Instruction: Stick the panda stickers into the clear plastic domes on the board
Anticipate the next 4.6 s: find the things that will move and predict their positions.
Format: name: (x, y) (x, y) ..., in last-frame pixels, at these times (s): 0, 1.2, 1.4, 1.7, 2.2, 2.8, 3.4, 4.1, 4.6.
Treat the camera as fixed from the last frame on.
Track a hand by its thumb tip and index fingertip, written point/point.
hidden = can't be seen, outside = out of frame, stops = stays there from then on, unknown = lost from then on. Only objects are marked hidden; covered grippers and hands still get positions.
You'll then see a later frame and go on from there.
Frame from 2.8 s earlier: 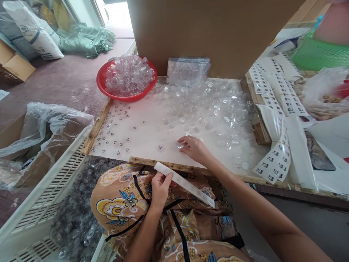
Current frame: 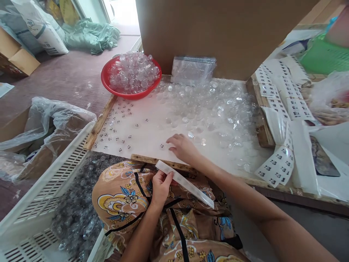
clear plastic dome: (169, 120) (169, 120) (169, 120) (169, 120) (169, 120) (169, 120) (166, 128) hidden hidden
right hand: (170, 147)/(165, 145) (170, 142)/(165, 140) (162, 132)/(156, 129) (159, 132)/(153, 132) (158, 153)/(152, 152) (168, 143)/(156, 140) (166, 130)/(164, 131) (176, 126)/(173, 124) (171, 130)/(168, 127)

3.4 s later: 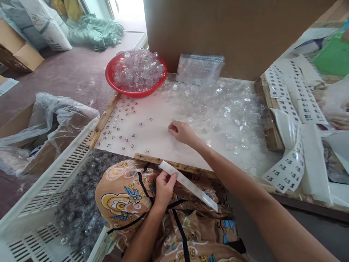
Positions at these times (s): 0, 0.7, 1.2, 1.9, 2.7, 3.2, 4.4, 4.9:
right hand: (171, 130)/(169, 130) (181, 126)/(178, 123) (176, 130)/(172, 126) (174, 127)/(173, 124) (175, 125)/(171, 123) (182, 122)/(179, 120) (190, 125)/(188, 124) (205, 137)/(203, 133)

